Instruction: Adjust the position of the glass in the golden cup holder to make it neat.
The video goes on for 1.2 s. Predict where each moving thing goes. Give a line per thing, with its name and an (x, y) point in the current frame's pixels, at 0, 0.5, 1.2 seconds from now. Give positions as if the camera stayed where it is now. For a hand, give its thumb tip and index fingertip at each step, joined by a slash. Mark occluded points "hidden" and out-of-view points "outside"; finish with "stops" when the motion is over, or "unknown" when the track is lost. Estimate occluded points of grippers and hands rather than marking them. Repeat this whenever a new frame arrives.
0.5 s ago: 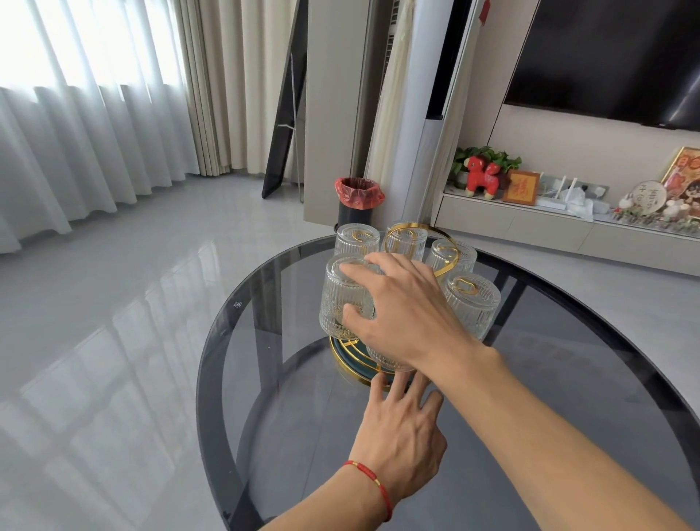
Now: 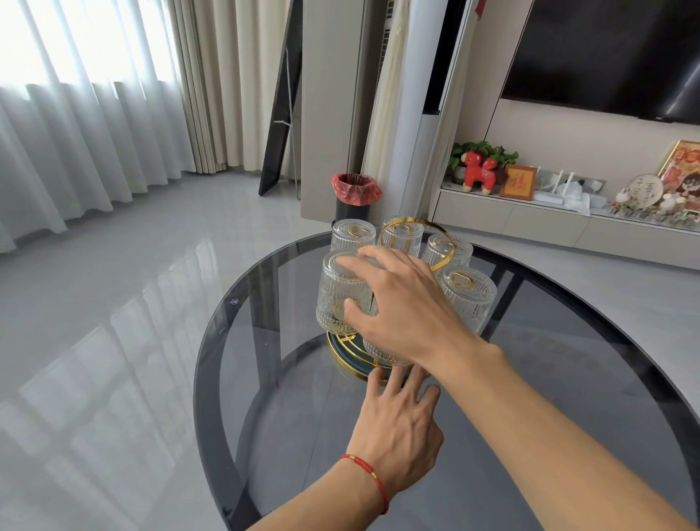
left hand: (430, 417)/(424, 396) (450, 437)/(431, 414) (449, 436)/(442, 382)
right hand: (346, 300)/(341, 260) (420, 317)/(407, 276) (422, 350)/(397, 293)

